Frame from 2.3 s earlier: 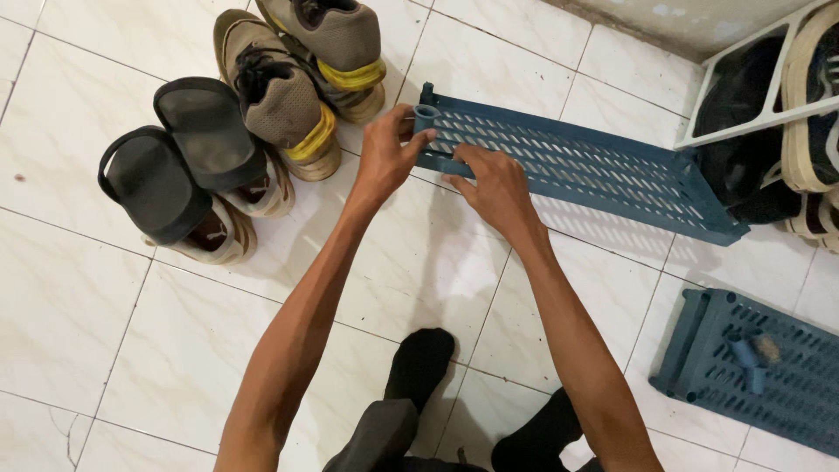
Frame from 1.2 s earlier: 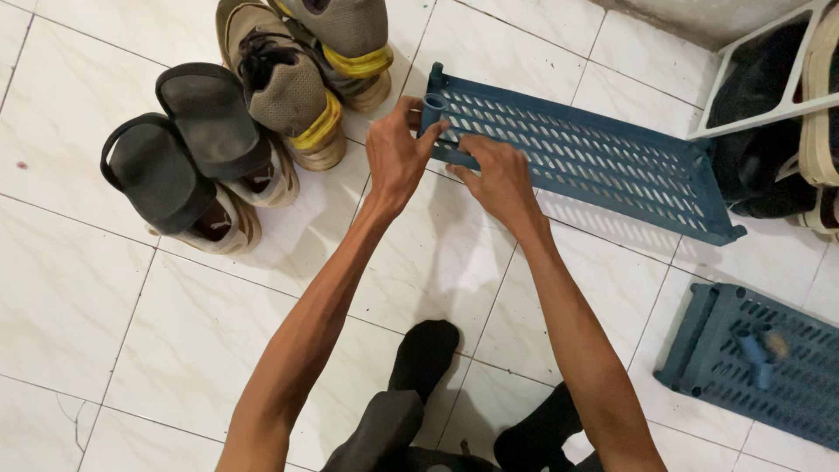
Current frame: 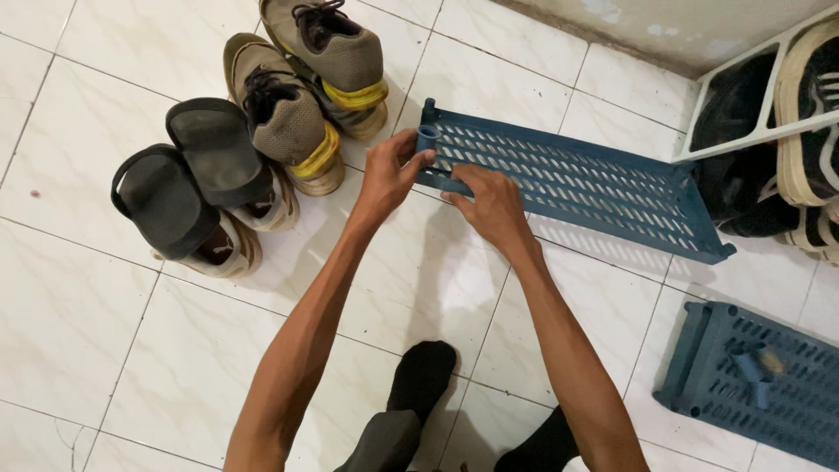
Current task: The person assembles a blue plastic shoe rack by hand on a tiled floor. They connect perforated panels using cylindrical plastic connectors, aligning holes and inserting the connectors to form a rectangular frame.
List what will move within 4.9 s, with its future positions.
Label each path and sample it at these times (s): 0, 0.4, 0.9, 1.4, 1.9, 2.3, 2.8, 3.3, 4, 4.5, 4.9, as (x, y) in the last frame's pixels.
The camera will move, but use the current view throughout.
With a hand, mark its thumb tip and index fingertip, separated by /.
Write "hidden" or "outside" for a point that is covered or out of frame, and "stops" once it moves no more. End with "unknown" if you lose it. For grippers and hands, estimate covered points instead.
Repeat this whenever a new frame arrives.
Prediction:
blue perforated rack panel: (572, 181) (574, 184) (576, 184) (572, 180) (573, 182) (570, 185) (552, 192) (553, 196) (553, 196) (567, 196) (561, 195)
blue cylindrical connector: (426, 140) (427, 139) (425, 141) (423, 138) (423, 140) (423, 138) (445, 167) (498, 184) (730, 297) (756, 371) (737, 383)
left hand: (432, 150)/(428, 141) (439, 149)/(420, 134) (435, 162)/(421, 138) (423, 161)/(424, 139) (440, 152)/(414, 135) (437, 146)/(424, 126) (460, 180)/(445, 163) (502, 200)/(497, 176) (667, 295)/(686, 275) (626, 273)/(636, 266) (610, 263)/(619, 262)
right hand: (442, 197)/(455, 179) (442, 195)/(453, 176) (442, 195)/(454, 177) (441, 194)/(453, 177) (440, 196)/(450, 176) (437, 201)/(447, 181) (442, 222)/(437, 214) (520, 210)/(520, 190) (722, 302)/(751, 296) (753, 372)/(782, 369) (746, 363)/(777, 367)

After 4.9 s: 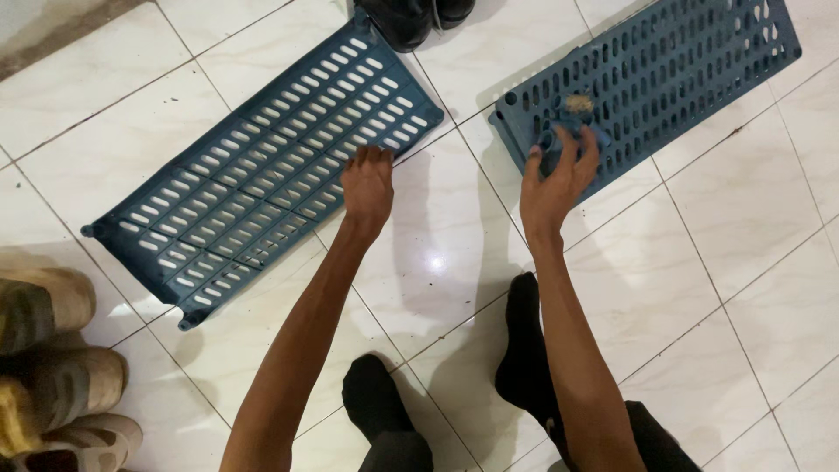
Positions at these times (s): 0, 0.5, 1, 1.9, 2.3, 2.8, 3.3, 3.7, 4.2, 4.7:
blue perforated rack panel: (269, 173) (262, 179) (213, 216) (207, 264) (215, 243) (228, 203) (223, 220) stops
bunch of small blue connectors: (578, 125) (578, 125) (578, 125) (578, 125) (578, 125) (578, 125) (578, 125) (578, 125) (563, 159) (555, 152)
left hand: (380, 171)/(386, 162) (375, 165)/(380, 164) (345, 180)/(345, 160) (254, 193)/(255, 174) (241, 168)/(239, 145) (249, 132)/(238, 111) (250, 136)/(248, 118) (346, 121)/(342, 100) (479, 152)/(486, 125) (509, 162)/(526, 131)
right hand: (535, 153)/(557, 131) (444, 162)/(447, 138) (383, 170)/(382, 141) (363, 147)/(375, 111) (363, 166)/(369, 105) (362, 162)/(370, 108) (360, 167)/(367, 122) (438, 156)/(442, 135) (573, 172)/(592, 160) (519, 161)/(571, 121)

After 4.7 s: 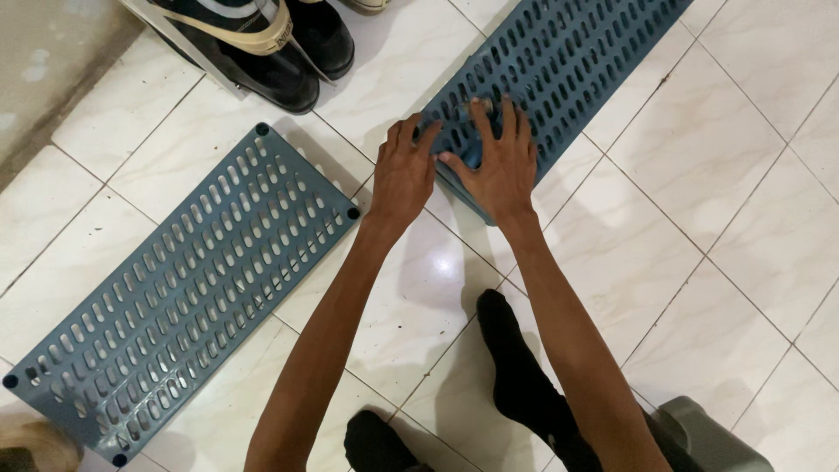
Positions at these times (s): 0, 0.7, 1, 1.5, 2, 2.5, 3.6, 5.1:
bunch of small blue connectors: (482, 134) (485, 137) (484, 129) (452, 133) (451, 140) (415, 130) (326, 110) (345, 115)
blue perforated rack panel: (564, 68) (564, 68) (564, 68) (564, 68) (564, 68) (564, 68) (564, 68) (540, 84)
left hand: (431, 159)/(435, 125) (401, 165)/(401, 130) (339, 178)/(332, 149) (364, 180)/(361, 150) (436, 175)/(429, 138) (393, 157)/(386, 120) (313, 134)/(304, 111) (433, 148)/(417, 107)
right hand: (439, 156)/(476, 101) (455, 135)/(469, 113) (457, 128)/(475, 112) (430, 142)/(437, 114) (438, 151)/(444, 121) (409, 134)/(406, 105) (317, 117)/(311, 79) (518, 152)/(568, 133)

